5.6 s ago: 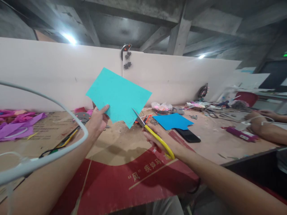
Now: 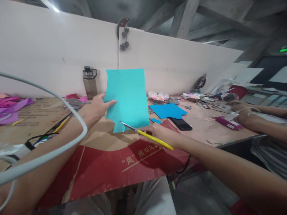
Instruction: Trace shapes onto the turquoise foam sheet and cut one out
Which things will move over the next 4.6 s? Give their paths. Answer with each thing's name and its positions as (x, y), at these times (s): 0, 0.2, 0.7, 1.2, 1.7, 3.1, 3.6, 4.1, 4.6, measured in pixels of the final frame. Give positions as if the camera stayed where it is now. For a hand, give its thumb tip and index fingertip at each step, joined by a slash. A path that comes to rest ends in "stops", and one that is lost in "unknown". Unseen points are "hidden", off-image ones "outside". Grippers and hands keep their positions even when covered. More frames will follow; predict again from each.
large turquoise foam sheet: (127, 99) (129, 102) (130, 101) (130, 102) (132, 102) (116, 86) (125, 94) (127, 98) (128, 102)
scissors with yellow and orange handles: (145, 135) (144, 136) (141, 137) (142, 137) (139, 137) (135, 139) stops
left hand: (116, 102)/(113, 96) (118, 103)/(116, 97) (118, 103)/(116, 97) (117, 103)/(116, 97) (119, 104)/(119, 99) (104, 91)/(104, 89) (112, 99)/(111, 95) (116, 100)/(114, 97) (118, 103)/(117, 99)
right hand: (141, 137)/(140, 138) (138, 140)/(138, 141) (135, 142)/(137, 141) (135, 140)/(137, 141) (133, 142)/(134, 139) (133, 122)/(133, 116) (141, 114)/(139, 116) (169, 117)/(166, 107) (162, 111)/(163, 108)

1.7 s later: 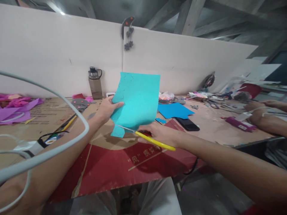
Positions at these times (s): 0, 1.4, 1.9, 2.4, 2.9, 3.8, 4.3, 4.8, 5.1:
large turquoise foam sheet: (137, 102) (121, 85) (130, 94) (132, 98) (133, 101) (134, 108) (136, 96) (140, 103) (130, 93)
blue foam sheet: (175, 110) (175, 110) (175, 110) (175, 110) (174, 108) (174, 108) (177, 80) (168, 84) (152, 71)
black smartphone: (187, 124) (187, 124) (187, 124) (187, 124) (187, 124) (187, 124) (187, 124) (183, 118) (180, 116)
left hand: (124, 104)/(124, 98) (110, 91)/(109, 88) (118, 98)/(116, 95) (121, 100)/(119, 97) (123, 102)/(122, 98) (123, 103)/(123, 100) (122, 101)/(123, 98) (127, 103)/(126, 100) (119, 97)/(118, 95)
right hand: (138, 142)/(139, 138) (138, 121)/(138, 116) (147, 114)/(144, 116) (174, 117)/(171, 107) (168, 111)/(168, 108) (170, 115)/(170, 111) (190, 81)/(186, 87) (171, 92)/(166, 97) (176, 117)/(181, 113)

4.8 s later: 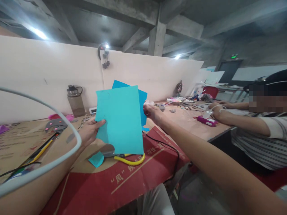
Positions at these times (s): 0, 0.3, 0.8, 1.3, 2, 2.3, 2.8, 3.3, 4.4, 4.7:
large turquoise foam sheet: (120, 119) (111, 110) (106, 108) (104, 108) (109, 108) (120, 106) (161, 108) (166, 127) (172, 129) (172, 129)
blue foam sheet: (139, 100) (126, 91) (120, 92) (116, 93) (123, 94) (99, 123) (107, 115) (106, 117) (94, 111) (95, 113)
black smartphone: (162, 124) (161, 123) (156, 125) (153, 126) (147, 130) (148, 131) (150, 132) stops
small turquoise foam cutout: (96, 159) (96, 159) (96, 159) (96, 159) (96, 159) (96, 159) (96, 159) (96, 159) (107, 145) (133, 130)
left hand: (107, 121)/(107, 117) (100, 115)/(99, 113) (96, 116)/(95, 112) (94, 114)/(94, 111) (99, 115)/(97, 111) (96, 115)/(94, 111) (97, 118)/(92, 114) (99, 117)/(99, 114) (86, 115)/(85, 112) (86, 116)/(86, 113)
right hand: (147, 105)/(145, 108) (158, 125)/(162, 120) (158, 129)/(160, 122) (154, 131)/(156, 124) (142, 122)/(138, 120) (138, 120)/(137, 120) (178, 121)/(171, 116) (170, 129)/(170, 132) (108, 143)/(104, 139) (133, 126)/(132, 127)

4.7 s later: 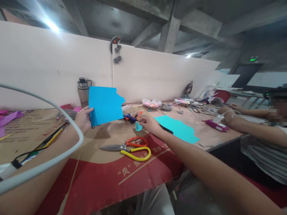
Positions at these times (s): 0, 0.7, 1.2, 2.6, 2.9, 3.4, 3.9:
scissors with yellow and orange handles: (130, 149) (128, 149) hidden (153, 116) (152, 117) stops
blue foam sheet: (105, 106) (106, 105) (119, 126) (134, 163) stops
left hand: (94, 109)/(95, 105) (95, 109)/(95, 105) (105, 120)/(107, 115) (141, 130)/(144, 128) (141, 130)/(142, 129) (141, 130)/(142, 128) (142, 130)/(141, 127)
right hand: (140, 123)/(138, 123) (139, 150)/(129, 141) unknown

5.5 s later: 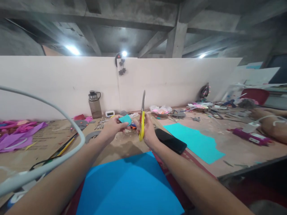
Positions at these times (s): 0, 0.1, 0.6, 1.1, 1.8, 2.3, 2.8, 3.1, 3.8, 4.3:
scissors with yellow and orange handles: (143, 119) (141, 122) (140, 128) (136, 133) (135, 137) stops
small turquoise foam cutout: (126, 120) (125, 121) (130, 133) (118, 124) stops
left hand: (130, 123)/(128, 120) (129, 125)/(127, 123) (132, 134)/(132, 134) (123, 125)/(122, 123) (120, 124)/(118, 123) stops
right hand: (133, 122)/(138, 115) (133, 124)/(137, 117) (132, 131)/(134, 125) (131, 136)/(130, 129) (127, 138)/(126, 137) (127, 139)/(126, 137) (127, 139)/(127, 139) stops

